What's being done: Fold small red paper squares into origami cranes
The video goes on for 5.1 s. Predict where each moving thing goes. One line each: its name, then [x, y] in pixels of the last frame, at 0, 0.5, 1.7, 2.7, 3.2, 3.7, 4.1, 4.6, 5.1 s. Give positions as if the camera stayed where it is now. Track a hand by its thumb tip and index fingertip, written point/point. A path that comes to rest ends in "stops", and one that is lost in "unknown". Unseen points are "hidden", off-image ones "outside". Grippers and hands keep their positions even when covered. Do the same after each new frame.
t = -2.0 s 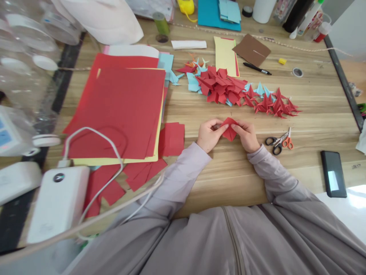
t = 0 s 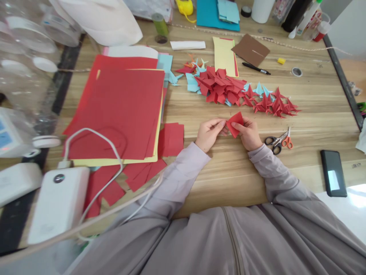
small folded red origami paper: [235, 124] [234, 125] [232, 128] [231, 131] [230, 134] stops
right hand: [231, 123]/[231, 122] [230, 124]/[230, 123] [229, 126]/[229, 123] [225, 130]/[227, 129] [224, 132]/[226, 132] stops

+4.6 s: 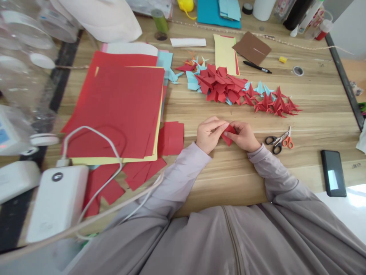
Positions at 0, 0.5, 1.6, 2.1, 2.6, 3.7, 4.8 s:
small folded red origami paper: [228, 134] [229, 132] [232, 129] [231, 131] [229, 133] [230, 130] [226, 122]
left hand: [229, 124]/[231, 127] [223, 119]/[228, 125] [228, 125]/[227, 121] [231, 128]/[230, 122] [231, 126]/[229, 125] [228, 126]/[230, 122] [222, 121]/[222, 117]
right hand: [223, 133]/[227, 134] [224, 131]/[227, 131] [227, 127]/[231, 126] [226, 129]/[230, 128] [223, 133]/[228, 133] [225, 128]/[229, 128] [232, 122]/[229, 126]

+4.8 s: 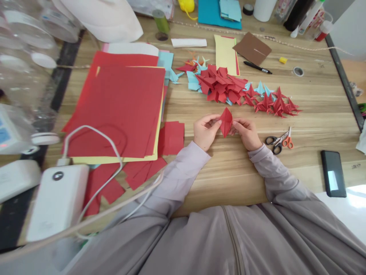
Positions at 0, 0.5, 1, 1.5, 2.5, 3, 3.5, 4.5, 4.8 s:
small folded red origami paper: [226, 122] [225, 124] [226, 126] [225, 125] [225, 130] stops
right hand: [232, 122]/[230, 126] [228, 125]/[229, 126] [227, 127]/[231, 127] [229, 125]/[229, 126] [226, 129]/[230, 131] [225, 131]/[231, 133] [225, 130]/[232, 132] [225, 128]/[228, 132] [226, 128]/[228, 131]

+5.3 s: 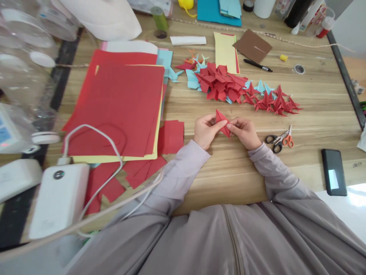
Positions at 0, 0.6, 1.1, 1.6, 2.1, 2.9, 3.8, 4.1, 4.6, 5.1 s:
small folded red origami paper: [223, 124] [220, 121] [218, 119] [222, 120] [220, 120] [219, 124] [225, 117] [225, 117] [225, 116] [221, 113]
left hand: [227, 121]/[225, 118] [225, 120]/[221, 118] [223, 117]/[219, 116] [228, 122]/[225, 119] [225, 118]/[222, 119] [229, 123]/[227, 123] [229, 121]/[226, 124] [225, 115]/[224, 126] [229, 122]/[226, 123] [225, 118]/[222, 119]
right hand: [226, 125]/[228, 128] [223, 133]/[225, 128] [225, 127]/[224, 127] [223, 130]/[224, 128] [222, 133]/[223, 129] [221, 136]/[225, 135] [224, 131]/[227, 129] [223, 132]/[229, 131] [224, 133]/[227, 128] [222, 135]/[224, 128]

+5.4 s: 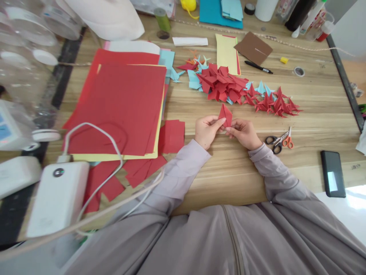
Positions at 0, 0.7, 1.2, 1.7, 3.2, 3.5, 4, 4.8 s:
small folded red origami paper: [225, 116] [220, 121] [219, 124] [223, 121] [229, 125] [229, 125] [229, 124] [230, 128]
left hand: [228, 118]/[225, 121] [224, 116]/[223, 121] [213, 106]/[219, 113] [218, 110]/[222, 116] [230, 123]/[227, 121] [231, 125]/[229, 122] [231, 125]/[229, 123] [231, 126]/[229, 126]
right hand: [224, 130]/[227, 129] [221, 135]/[226, 135] [222, 137]/[228, 137] [224, 132]/[228, 133] [230, 125]/[232, 122] [229, 125]/[230, 120] [229, 125]/[231, 123] [234, 121]/[233, 128]

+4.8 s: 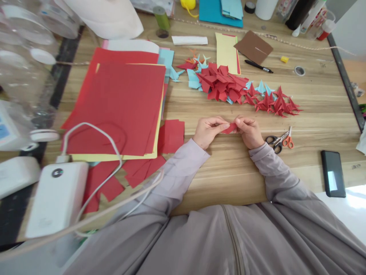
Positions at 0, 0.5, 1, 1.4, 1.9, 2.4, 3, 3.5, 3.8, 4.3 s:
left hand: [231, 125]/[229, 126] [234, 127]/[231, 129] [232, 123]/[233, 123] [229, 122]/[231, 116] [233, 126]/[234, 117] [232, 123]/[234, 122] [231, 123]/[229, 122] [232, 125]/[230, 126] stops
right hand: [234, 120]/[233, 128] [230, 125]/[232, 129] [234, 119]/[236, 127] [236, 116]/[236, 123] [238, 114]/[237, 113] [235, 118]/[232, 119] [229, 124]/[232, 122] [230, 125]/[233, 127] [230, 124]/[232, 123] [230, 124]/[233, 126]

